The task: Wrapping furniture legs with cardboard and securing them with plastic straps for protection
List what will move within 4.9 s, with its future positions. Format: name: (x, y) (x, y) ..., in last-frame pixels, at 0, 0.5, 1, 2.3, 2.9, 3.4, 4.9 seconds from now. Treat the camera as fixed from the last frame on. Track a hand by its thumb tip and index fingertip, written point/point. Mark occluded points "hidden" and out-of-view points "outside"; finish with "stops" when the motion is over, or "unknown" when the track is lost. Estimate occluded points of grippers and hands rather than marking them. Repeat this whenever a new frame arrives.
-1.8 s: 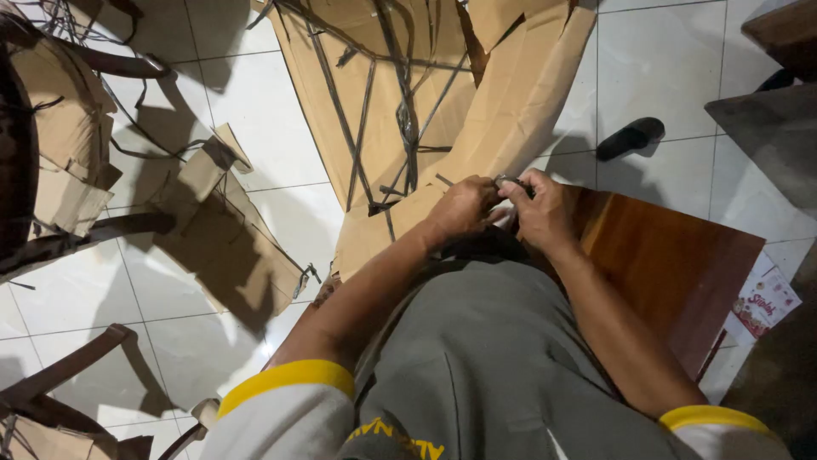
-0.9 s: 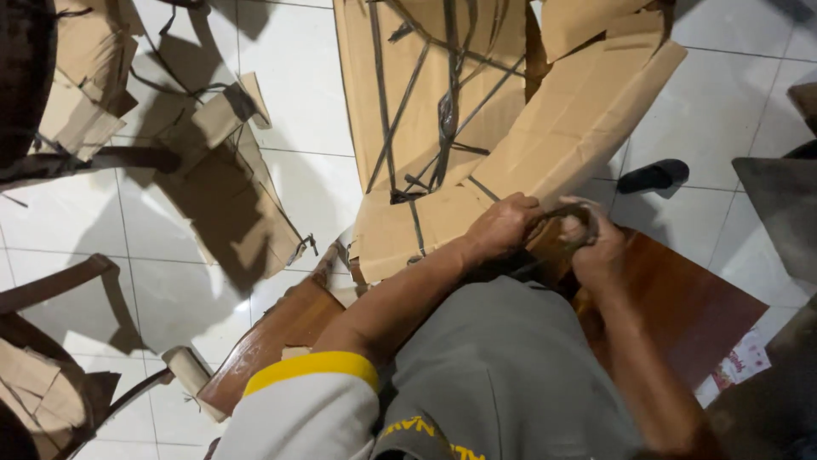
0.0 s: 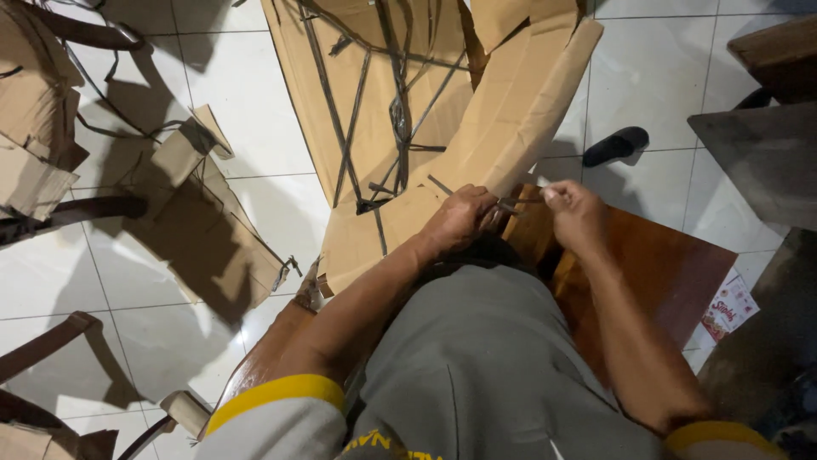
black plastic strap: (508, 202) (507, 198) (500, 199) (491, 198) (484, 203) (479, 208) (480, 218)
left hand: (498, 214)/(490, 213) (492, 216)/(495, 207) (495, 198)/(494, 204) (482, 215)/(478, 204) (477, 212)/(470, 201) (479, 219)/(471, 199) (463, 172)/(464, 198)
right hand: (548, 194)/(543, 190) (554, 195)/(544, 198) (534, 219)/(531, 186) (500, 198)/(507, 186) (482, 223)/(485, 214) (490, 214)/(488, 214) (532, 181)/(523, 197)

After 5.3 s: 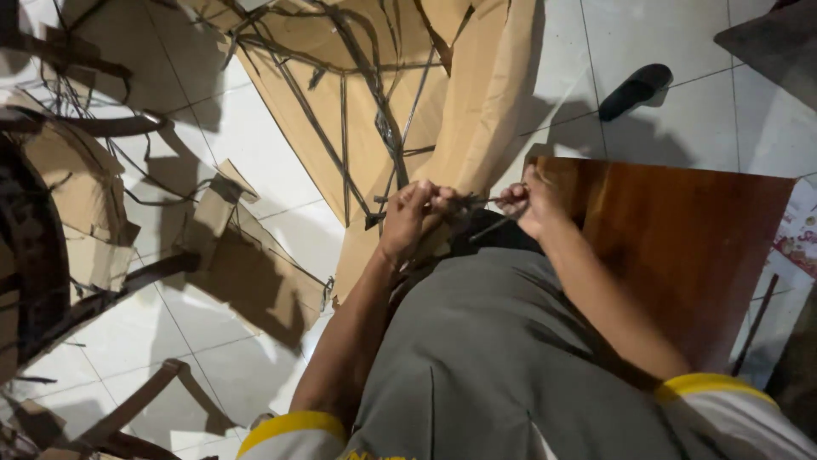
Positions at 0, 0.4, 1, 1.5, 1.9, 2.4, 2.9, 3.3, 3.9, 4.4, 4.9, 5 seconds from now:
black plastic strap: (475, 201) (491, 204) (468, 187) (468, 191) (465, 187) (463, 176) (460, 188) (458, 187) (455, 199) stops
left hand: (431, 172)/(442, 185) (474, 201)/(476, 198) (470, 208)/(470, 201) (477, 208)/(470, 209) (477, 198)/(467, 196) (463, 185)/(456, 174) (468, 202)/(458, 171) (464, 201)/(456, 183) (472, 219)/(463, 213) (467, 208)/(464, 208) (457, 217)/(449, 217) (461, 217)/(447, 216)
right hand: (529, 164)/(522, 177) (558, 192)/(554, 199) (481, 204)/(473, 178) (486, 194)/(480, 190) (484, 192)/(483, 187) (471, 184)/(474, 174) (484, 205)/(470, 199) (483, 201)/(483, 205) (469, 199)/(466, 201) (470, 191)/(478, 194) (487, 183)/(497, 188) (488, 180)/(495, 186)

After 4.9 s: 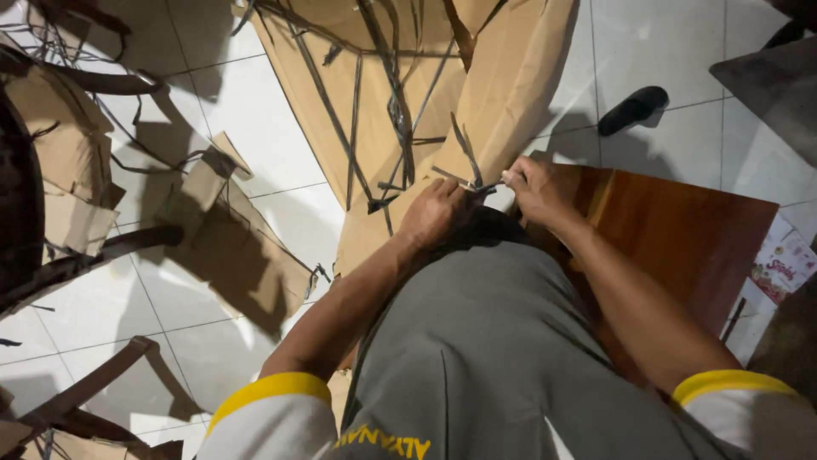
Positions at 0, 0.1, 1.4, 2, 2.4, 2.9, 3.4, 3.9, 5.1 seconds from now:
black plastic strap: hidden hidden outside outside outside (417, 31) (402, 24) (408, 83) (455, 78)
curved brown cardboard sheet: (511, 87) (511, 87) (501, 40) (461, 56) (456, 31) (488, 43) (503, 51) (494, 16) (546, 44)
left hand: (473, 204)/(465, 204) (478, 204)/(465, 201) (520, 123)/(510, 109) (509, 109)/(491, 110) (479, 71)/(485, 105) (419, 80)/(410, 67) (418, 55)/(418, 61) (442, 108)/(441, 107) (472, 107)/(478, 117)
right hand: (503, 175)/(511, 182) (503, 173)/(509, 179) (515, 96)/(529, 79) (508, 102)/(529, 78) (508, 85)/(539, 55) (548, 124)/(547, 115) (548, 135)/(567, 128) (530, 108)/(546, 96) (571, 125)/(572, 139)

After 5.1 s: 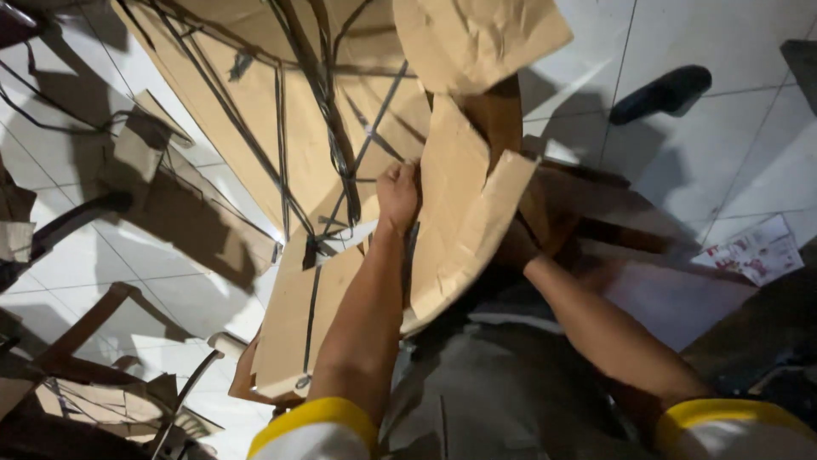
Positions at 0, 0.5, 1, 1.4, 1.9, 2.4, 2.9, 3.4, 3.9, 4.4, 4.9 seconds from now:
black plastic strap: (380, 143) (364, 238) (314, 248) (318, 269) (335, 304) (408, 321) (472, 282) (483, 303) (480, 297) (482, 305) (472, 315)
curved brown cardboard sheet: (460, 217) (439, 252) stops
left hand: (410, 164)/(419, 171) (372, 208)/(383, 209) (349, 246)/(359, 245) (351, 260)/(365, 267) (360, 292)/(369, 284) (416, 308)/(413, 315) (460, 306)/(452, 304) (473, 318)/(464, 314) (470, 328)/(470, 316) (467, 313)/(468, 310) (460, 321)/(455, 317)
right hand: (510, 240)/(511, 250) (488, 281)/(507, 294) (484, 276)/(501, 282) (487, 285)/(496, 290) (486, 310)/(488, 315) (470, 322)/(474, 322) (494, 295)/(503, 305) (473, 322)/(476, 316) (470, 323)/(481, 309) (619, 318)/(626, 279) (466, 325)/(480, 303)

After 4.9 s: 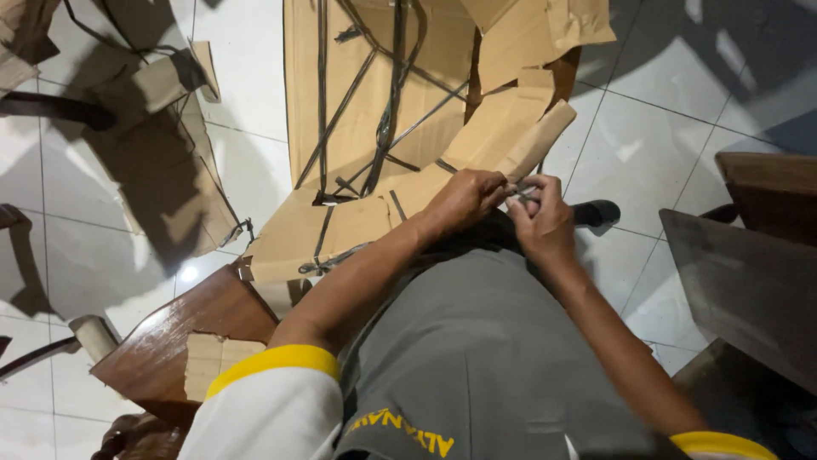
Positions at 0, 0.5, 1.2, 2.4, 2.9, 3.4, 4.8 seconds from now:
black plastic strap: (517, 192) (521, 187) (521, 183) (496, 201) (512, 198) (530, 202) (487, 168)
left hand: (508, 193)/(500, 197) (514, 189)/(502, 194) (513, 183)/(501, 184) (479, 195)/(466, 202) (496, 175)/(484, 187) (505, 199)/(501, 192) (490, 181)/(484, 172)
right hand: (508, 202)/(527, 182) (511, 204)/(512, 207) (512, 211)/(507, 193) (522, 207)/(525, 213) (562, 167)/(553, 186) (589, 190)/(573, 197) (486, 193)/(499, 190)

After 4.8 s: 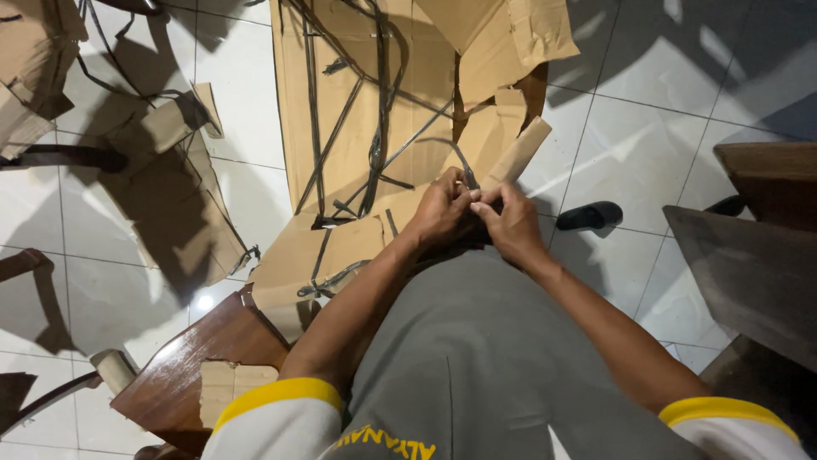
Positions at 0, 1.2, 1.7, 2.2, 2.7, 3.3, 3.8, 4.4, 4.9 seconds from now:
black plastic strap: (470, 181) (467, 173) (469, 191) (468, 188) (477, 194) (473, 205) (470, 193) (484, 201) (477, 210)
left hand: (475, 194)/(469, 185) (482, 210)/(480, 192) (472, 214)/(465, 215) (476, 213)/(472, 214) (475, 216)/(472, 211) (469, 211)/(465, 216) (463, 196)/(462, 203) (463, 197)/(460, 200) (403, 281)/(391, 246)
right hand: (470, 206)/(482, 201) (491, 225)/(488, 218) (482, 206)/(481, 211) (485, 206)/(483, 209) (492, 201)/(502, 208) (497, 211)/(499, 220) (490, 193)/(487, 206) (490, 202)/(495, 212) (522, 193)/(521, 184)

